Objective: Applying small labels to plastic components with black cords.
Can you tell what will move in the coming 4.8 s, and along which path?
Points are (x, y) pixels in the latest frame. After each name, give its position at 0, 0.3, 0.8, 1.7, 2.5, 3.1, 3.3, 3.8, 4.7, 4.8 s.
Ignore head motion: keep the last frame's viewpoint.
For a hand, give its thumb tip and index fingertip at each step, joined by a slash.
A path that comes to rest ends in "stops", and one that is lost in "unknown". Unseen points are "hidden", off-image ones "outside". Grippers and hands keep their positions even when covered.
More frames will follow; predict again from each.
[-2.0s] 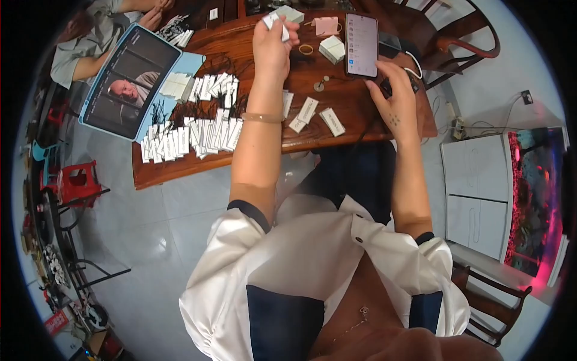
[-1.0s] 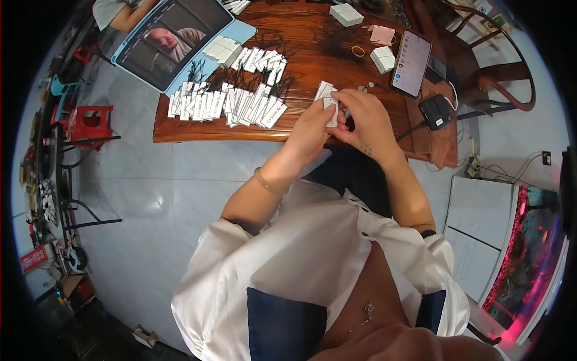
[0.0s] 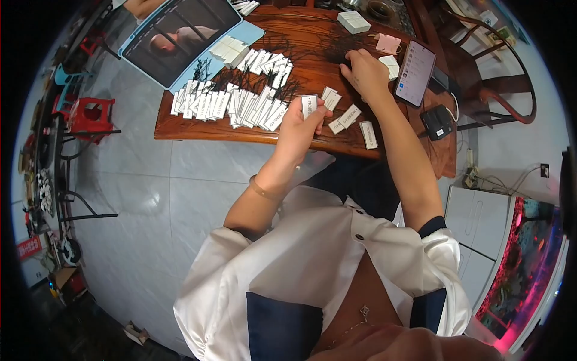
small stack of white printed tags: (309, 106) (304, 107) (296, 104) (275, 95) (305, 105) (295, 102) (296, 103) (309, 106) (313, 110) (313, 111)
thin black cord: hidden hidden hidden hidden (332, 111) (352, 107) (337, 108) (345, 116) (342, 120) (339, 117)
left hand: (323, 108)/(321, 102) (317, 110)/(316, 104) (312, 106)/(309, 100) (299, 95)/(288, 84) (328, 107)/(316, 99) (317, 102)/(305, 94) (319, 104)/(306, 96) (330, 108)/(319, 102) (331, 116)/(323, 108) (332, 115)/(324, 109)
right hand: (346, 64)/(352, 61) (357, 74)/(361, 74) (353, 76)/(356, 74) (354, 77)/(357, 77) (336, 119)/(337, 94) (359, 114)/(362, 106) (358, 116)/(361, 104) (339, 121)/(340, 100) (340, 124)/(341, 107) (339, 124)/(341, 111)

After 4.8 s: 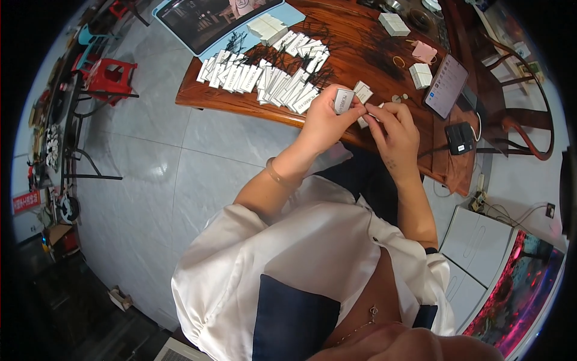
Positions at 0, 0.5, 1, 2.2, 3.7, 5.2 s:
small stack of white printed tags: (343, 100) (352, 98) (355, 100) (355, 103) (358, 120) (350, 119)
thin black cord: (369, 111) (362, 101) (360, 99) (358, 110) (369, 116) (364, 115)
left hand: (361, 108)/(354, 101) (355, 104)/(359, 101) (354, 106)/(355, 101) (351, 109)/(354, 101) (360, 126)/(358, 117) (357, 120)/(359, 117)
right hand: (368, 118)/(372, 106) (364, 110)/(369, 104) (363, 105)/(368, 103) (374, 114)/(372, 108) (383, 102)/(377, 104) (371, 121)/(369, 112)

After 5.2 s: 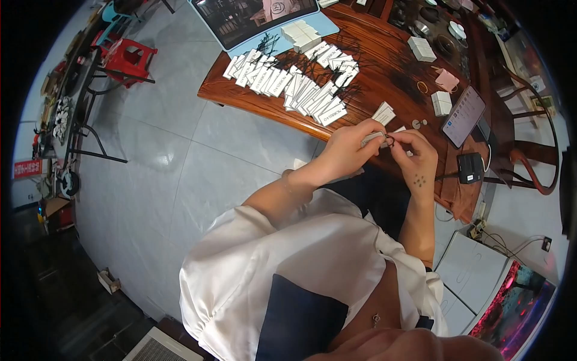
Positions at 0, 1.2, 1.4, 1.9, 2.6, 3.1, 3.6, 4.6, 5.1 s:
small stack of white printed tags: (373, 138) (370, 140) (370, 141) (371, 139) (379, 137) (382, 137) (385, 136) (385, 146) (382, 147)
thin black cord: (387, 136) (392, 134) (401, 125) (382, 136) (396, 128) (407, 137) (392, 135) (414, 148) (396, 145)
left hand: (380, 140)/(381, 137) (381, 146)/(381, 136) (379, 147)/(380, 137) (379, 145)/(379, 138) (380, 139)/(380, 133) (375, 138)/(382, 132) (385, 141)/(387, 133) (387, 150)/(387, 151) (387, 154)/(391, 143)
right hand: (393, 143)/(392, 134) (417, 120)/(407, 113) (414, 122)/(401, 114) (389, 141)/(390, 132) (392, 143)/(391, 133) (399, 136)/(393, 135) (397, 144)/(396, 133) (403, 144)/(405, 143) (392, 157)/(394, 151)

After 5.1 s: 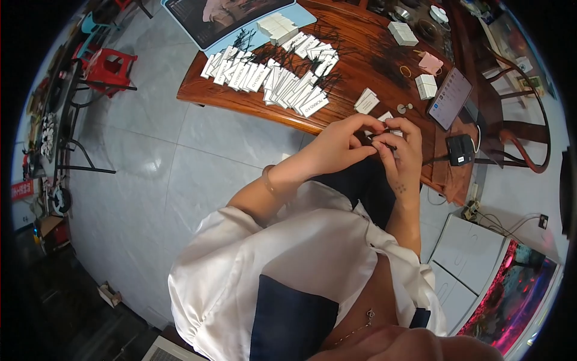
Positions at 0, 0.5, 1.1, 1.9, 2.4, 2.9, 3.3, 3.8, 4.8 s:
small stack of white printed tags: (368, 134) (363, 136) (364, 149) (365, 166) (369, 156) (372, 145) (367, 142) (361, 139) (357, 154)
thin black cord: (382, 132) (389, 139) (376, 136) (378, 156) (380, 140) (386, 133) stops
left hand: (373, 141)/(377, 129) (367, 141)/(370, 134) (365, 134)/(371, 131) (373, 154)/(375, 155) (374, 139)/(377, 138) (371, 133)/(376, 133) (372, 136)/(376, 132) (372, 141)/(377, 138) (367, 143)/(371, 143)
right hand: (379, 144)/(380, 138) (387, 140)/(388, 136) (378, 147)/(383, 140) (378, 160)/(384, 150) (377, 146)/(386, 139) (396, 132)/(399, 129) (394, 129)/(396, 127) (405, 133)/(403, 127) (375, 140)/(375, 133)

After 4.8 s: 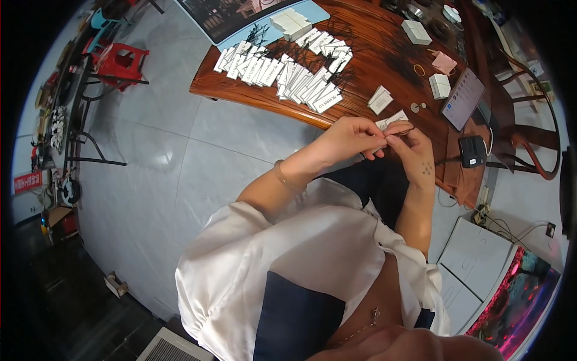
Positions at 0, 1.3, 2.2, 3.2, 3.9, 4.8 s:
small stack of white printed tags: (370, 151) (365, 129) (354, 127) (332, 107) stops
thin black cord: (397, 133) (389, 120) (376, 123) hidden hidden hidden
white printed tag: (380, 100) (380, 100) (380, 100) (383, 113) (360, 125) (356, 121)
white printed tag: (397, 118) hidden hidden hidden (396, 118) (377, 129)
left hand: (380, 140)/(383, 141) (363, 132)/(365, 122) (355, 130)/(357, 123) (367, 119)/(369, 115) (362, 120)/(371, 123) (375, 126)/(373, 121)
right hand: (388, 138)/(388, 130) (391, 121)/(383, 118) (376, 122)/(378, 121) (379, 132)/(396, 103) (397, 130)/(410, 114) (382, 150)/(388, 132)

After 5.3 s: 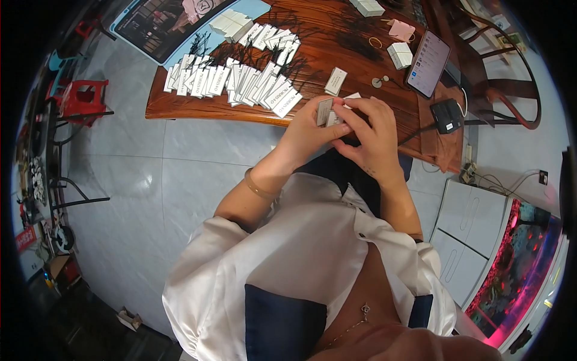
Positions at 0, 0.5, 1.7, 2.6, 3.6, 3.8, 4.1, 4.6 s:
white printed tag: (324, 112) (335, 121) (348, 133) (342, 125) (317, 109) (318, 107) (311, 104) (308, 103)
white printed tag: (334, 118) (336, 125) (348, 133) (342, 125) (317, 109) (318, 107) (311, 104) (308, 103)
yellow rubber band: (375, 42) (375, 42) (375, 42) (375, 42) (373, 43) (373, 43) (377, 51) (374, 63)
thin black cord: hidden hidden hidden hidden (367, 38) (374, 42) (378, 48) (379, 49)
left hand: (348, 121)/(345, 105) (343, 119)/(350, 121) (345, 130)/(357, 128) (341, 126)/(355, 128) (323, 113)/(329, 116) (325, 111)/(332, 114) (324, 106)/(325, 110) (322, 105)/(323, 105)
right hand: (342, 137)/(343, 107) (340, 137)/(340, 106) (345, 153)/(351, 107) (345, 145)/(347, 106) (376, 42)/(377, 42) (381, 46)/(383, 42) (384, 51)/(384, 45) (383, 51)/(385, 46)

